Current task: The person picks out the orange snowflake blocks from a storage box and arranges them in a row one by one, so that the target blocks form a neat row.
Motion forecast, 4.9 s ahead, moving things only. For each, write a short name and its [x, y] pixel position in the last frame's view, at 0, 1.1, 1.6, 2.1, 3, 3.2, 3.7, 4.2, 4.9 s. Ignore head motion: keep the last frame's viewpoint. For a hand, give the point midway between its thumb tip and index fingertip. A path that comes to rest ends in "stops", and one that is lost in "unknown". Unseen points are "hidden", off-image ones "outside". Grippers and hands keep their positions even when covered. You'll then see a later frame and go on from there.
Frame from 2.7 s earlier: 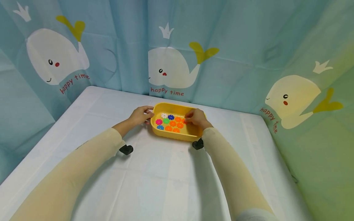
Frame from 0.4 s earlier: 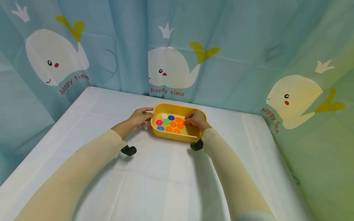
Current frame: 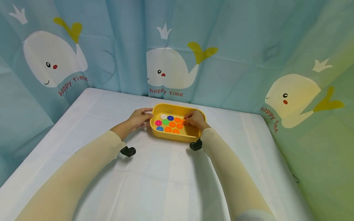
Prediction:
orange snowflake block: [183, 122] [183, 122] [185, 122] [186, 122] [191, 117] [193, 116] [196, 114] [201, 113] [207, 113]
right hand: [191, 121] [192, 122] [193, 122] [194, 120] [199, 116] [200, 115] [205, 113] [209, 111] [216, 112]

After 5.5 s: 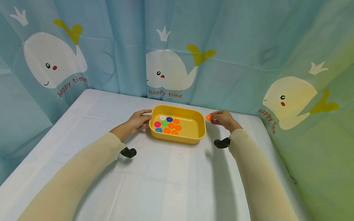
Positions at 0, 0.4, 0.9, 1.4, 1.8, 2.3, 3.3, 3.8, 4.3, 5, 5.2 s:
orange snowflake block: [209, 118] [210, 121] [211, 125] stops
right hand: [217, 117] [218, 120] [219, 124] [219, 125] [219, 125] [219, 122] [200, 118] [191, 122] [187, 125] stops

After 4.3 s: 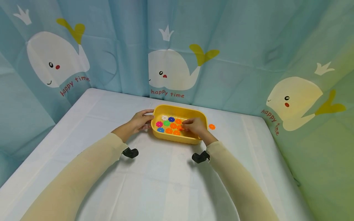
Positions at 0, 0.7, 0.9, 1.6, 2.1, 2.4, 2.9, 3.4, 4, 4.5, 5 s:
orange snowflake block: [180, 128] [180, 128] [180, 128] [180, 128] [180, 128] [180, 128] [180, 127] [181, 126] [184, 125] [188, 122] [195, 120]
right hand: [189, 125] [187, 126] [188, 127] [188, 127] [188, 127] [188, 126] [188, 125] [189, 125] [192, 124] [196, 121] [202, 119]

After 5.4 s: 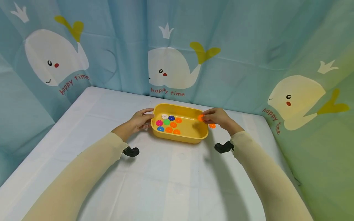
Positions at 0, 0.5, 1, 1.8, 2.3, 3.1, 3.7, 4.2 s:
orange snowflake block: [201, 118] [210, 118] [216, 121] [221, 124] [221, 126] stops
right hand: [209, 116] [217, 117] [224, 119] [229, 123] stops

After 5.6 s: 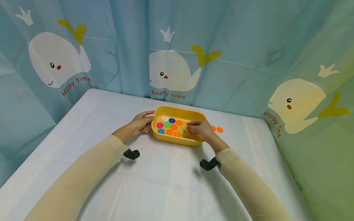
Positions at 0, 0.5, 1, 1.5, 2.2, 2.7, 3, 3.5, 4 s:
right hand: [194, 126] [188, 129] [185, 131] stops

